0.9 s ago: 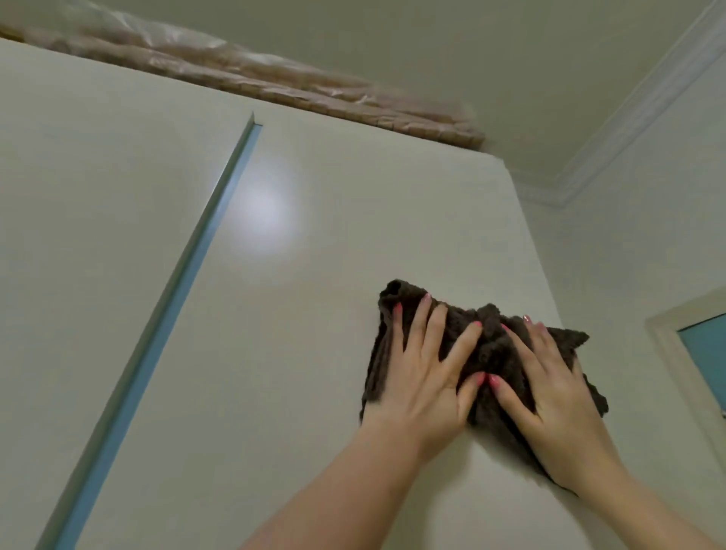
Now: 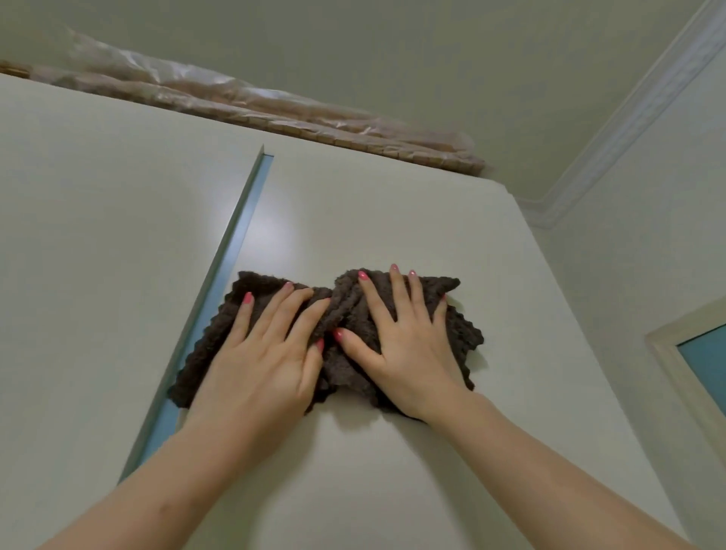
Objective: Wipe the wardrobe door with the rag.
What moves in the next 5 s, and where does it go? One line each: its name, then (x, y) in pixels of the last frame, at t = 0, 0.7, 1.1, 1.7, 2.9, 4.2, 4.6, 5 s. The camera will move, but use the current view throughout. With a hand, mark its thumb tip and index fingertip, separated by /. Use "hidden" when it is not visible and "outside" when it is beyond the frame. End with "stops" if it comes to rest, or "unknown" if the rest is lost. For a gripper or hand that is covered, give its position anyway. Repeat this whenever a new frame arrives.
dark brown rag: (335, 338) (429, 302) (516, 328) (460, 275) (494, 240) outside hidden hidden
left hand: (315, 338)/(327, 282) (424, 293)/(416, 250) (489, 314)/(478, 282) (439, 264)/(431, 228) (497, 244)/(488, 218) outside unknown
right hand: (341, 329)/(363, 268) (432, 298)/(443, 257) (518, 322)/(534, 295) (458, 256)/(483, 235) (505, 243)/(507, 223) outside unknown

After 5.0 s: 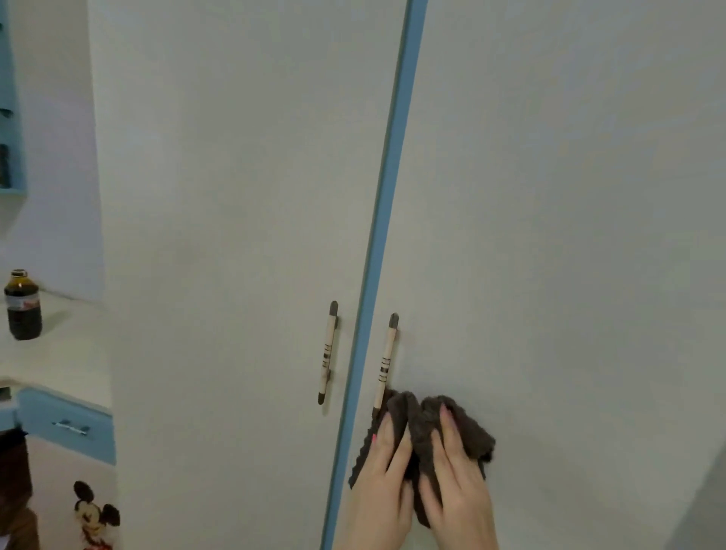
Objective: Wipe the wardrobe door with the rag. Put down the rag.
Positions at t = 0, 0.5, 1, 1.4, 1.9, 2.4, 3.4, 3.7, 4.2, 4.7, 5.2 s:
dark brown rag: (420, 440) (229, 452) (194, 397) (131, 366) (33, 374) outside (61, 366) (100, 390) (127, 397) (141, 398) (142, 393)
left hand: (410, 462)/(405, 405) (251, 430)/(260, 382) (215, 352)/(232, 343) (147, 331)/(171, 316) (59, 353)/(64, 339) (7, 352)/(17, 342) (69, 336)/(75, 334) (99, 369)/(116, 358) (127, 375)/(145, 362) (142, 368)/(151, 366) (139, 395)/(156, 379)
right hand: (426, 454)/(431, 422) (219, 431)/(261, 383) (229, 349)/(251, 321) (177, 330)/(173, 314) (64, 327)/(53, 317) (16, 366)/(39, 347) (100, 345)/(110, 349) (138, 369)/(140, 373) (164, 379)/(164, 382) (176, 378)/(191, 380) (141, 392)/(161, 380)

